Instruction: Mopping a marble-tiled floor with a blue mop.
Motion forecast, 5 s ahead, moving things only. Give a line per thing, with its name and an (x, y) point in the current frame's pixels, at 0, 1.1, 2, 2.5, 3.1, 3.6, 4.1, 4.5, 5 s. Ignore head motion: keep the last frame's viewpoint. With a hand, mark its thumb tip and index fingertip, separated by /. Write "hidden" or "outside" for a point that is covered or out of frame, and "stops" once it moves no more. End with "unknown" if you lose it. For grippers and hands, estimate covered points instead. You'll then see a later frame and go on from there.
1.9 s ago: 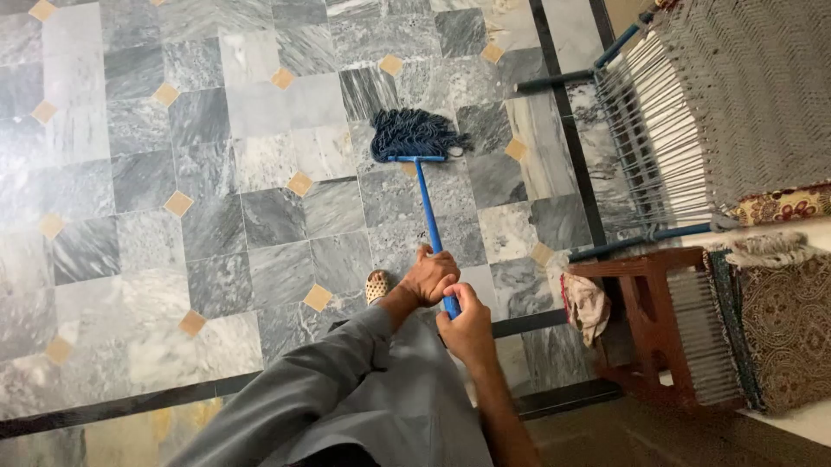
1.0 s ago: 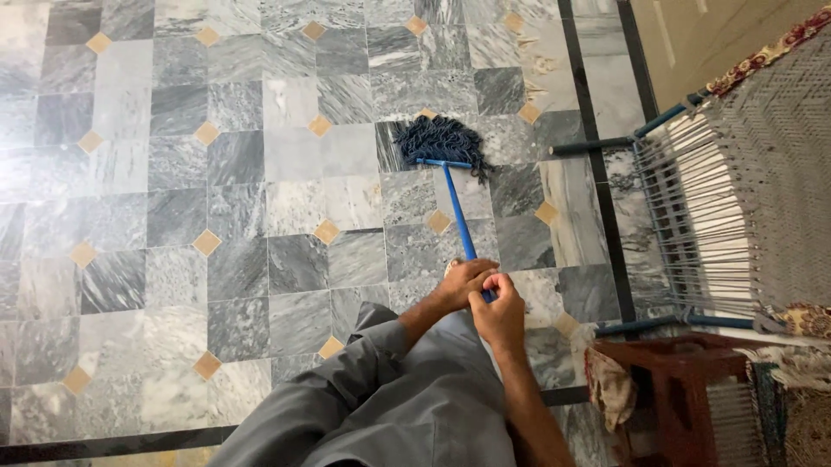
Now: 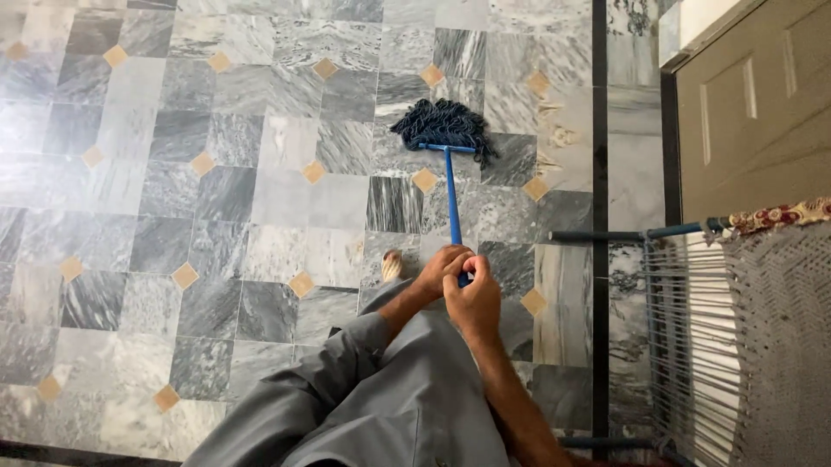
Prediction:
blue string mop: (449, 165) outside outside outside outside outside outside outside outside
left hand: (470, 275)/(475, 256) (465, 64)/(465, 51) outside outside outside outside outside outside outside
right hand: (451, 273)/(466, 266) (440, 19)/(455, 19) outside outside outside outside outside outside outside

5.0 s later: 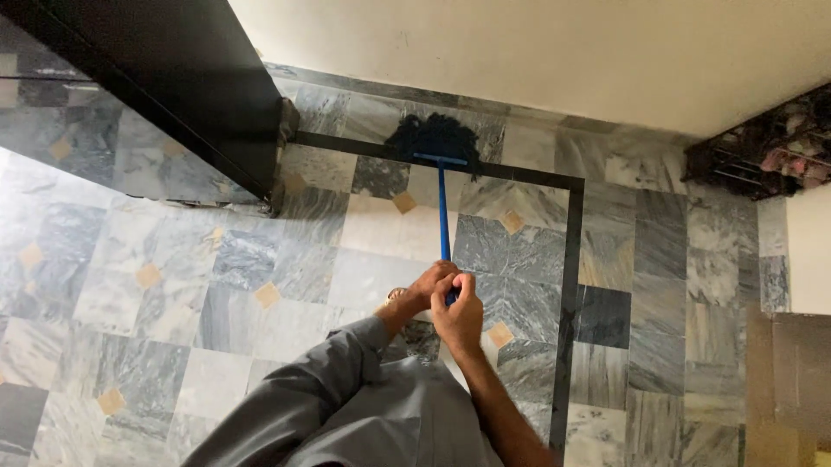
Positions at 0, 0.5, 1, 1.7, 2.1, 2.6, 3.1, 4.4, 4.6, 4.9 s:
blue string mop: (441, 176) (445, 94) (458, 58) (550, 75) (543, 153) (577, 288) (608, 270) (516, 215) (457, 233) (383, 254)
left hand: (461, 296)/(459, 283) (465, 210)/(465, 195) (491, 157)/(491, 139) (579, 137)/(572, 143) (571, 197)/(567, 193) (595, 279)/(582, 276) (629, 204)/(621, 212) (562, 164)/(559, 179) (517, 190)/(508, 195) (438, 226)/(423, 233)
right hand: (439, 288)/(456, 280) (445, 197)/(459, 191) (466, 146)/(480, 136) (605, 142)/(602, 127) (634, 221)/(630, 207) (704, 321)/(693, 313) (703, 205)/(695, 201) (629, 161)/(618, 154) (573, 187)/(562, 182) (498, 218)/(488, 213)

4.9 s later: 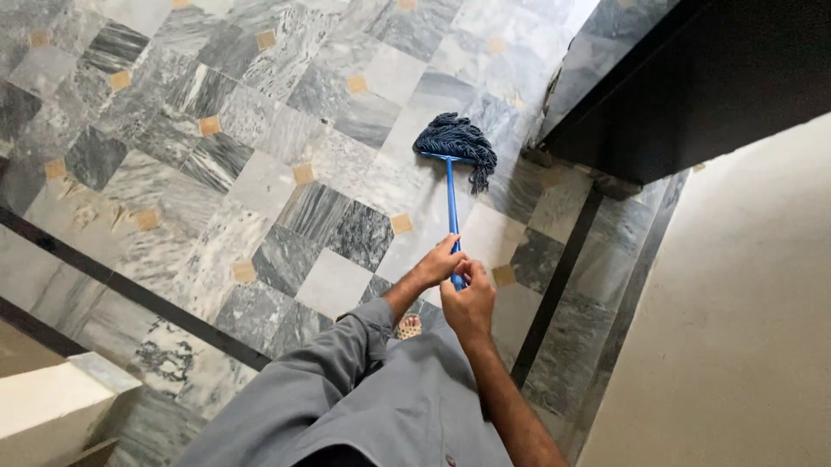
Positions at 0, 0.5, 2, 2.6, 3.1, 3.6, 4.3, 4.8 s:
blue string mop: (449, 174) (464, 53) outside outside outside outside outside outside
left hand: (461, 252)/(459, 239) (462, 160)/(466, 149) outside outside outside outside outside outside
right hand: (451, 281)/(458, 273) (454, 118)/(462, 109) outside outside outside outside outside outside

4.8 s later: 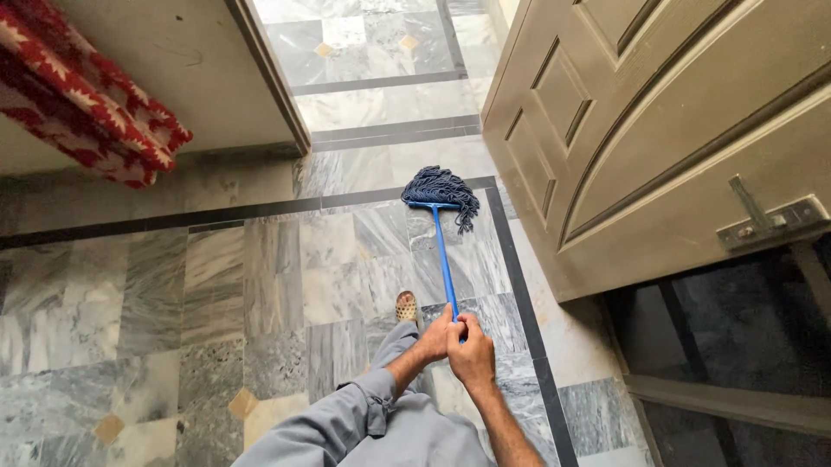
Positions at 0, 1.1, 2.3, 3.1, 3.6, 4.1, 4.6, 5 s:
blue string mop: (438, 221) (454, 7) outside outside outside outside outside outside
left hand: (466, 336)/(464, 330) (468, 104)/(468, 104) outside outside outside outside outside outside
right hand: (456, 323)/(460, 316) (462, 47)/(466, 50) outside outside outside outside outside outside

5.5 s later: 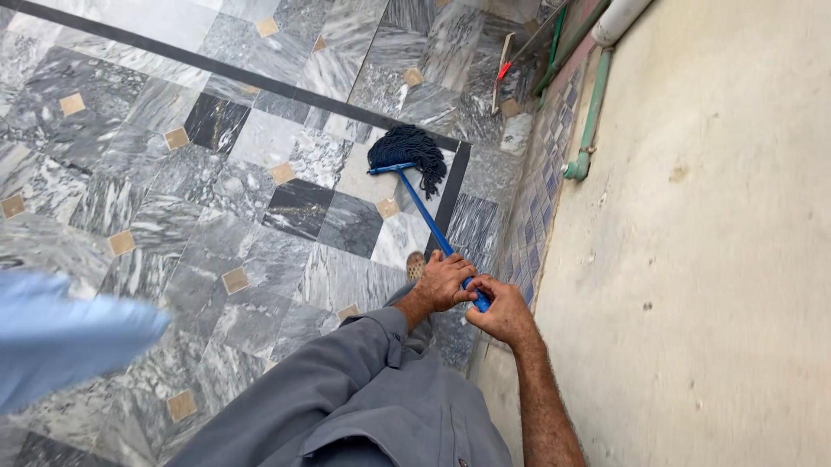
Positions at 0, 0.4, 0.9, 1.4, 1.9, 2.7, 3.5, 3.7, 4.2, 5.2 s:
blue string mop: (408, 184) (415, 92) (365, 31) (300, 28) (294, 68) (321, 97) (201, 27) outside outside outside
left hand: (479, 301)/(474, 273) (491, 194)/(478, 185) (450, 118)/(434, 116) (422, 64)/(401, 75) (393, 89)/(370, 110) (413, 118)/(391, 135) (296, 66)/(294, 82) (252, 39)/(259, 49) outside outside
right hand: (474, 311)/(469, 293) (495, 188)/(490, 177) (453, 95)/(454, 87) (425, 42)/(429, 32) (417, 67)/(401, 71) (434, 111)/(422, 109) (286, 43)/(280, 39) (246, 15)/(241, 11) outside outside

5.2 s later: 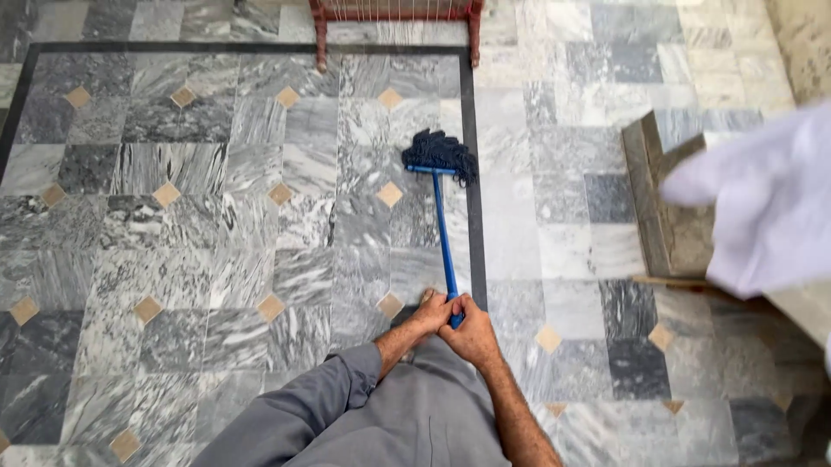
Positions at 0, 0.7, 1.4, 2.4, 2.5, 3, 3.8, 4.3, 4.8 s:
blue string mop: (439, 189) (445, 43) outside outside outside (429, 94) outside outside outside
left hand: (459, 297)/(459, 310) (474, 143)/(475, 154) (455, 17)/(454, 35) (455, 88)/(466, 76) (464, 103)/(470, 93) (505, 203)/(489, 189) (479, 50)/(463, 54) outside (429, 88)/(419, 78)
right hand: (441, 325)/(457, 314) (464, 141)/(474, 130) outside (469, 71)/(468, 62) (476, 95)/(475, 85) (542, 199)/(542, 184) (490, 8)/outside outside (418, 60)/(419, 47)

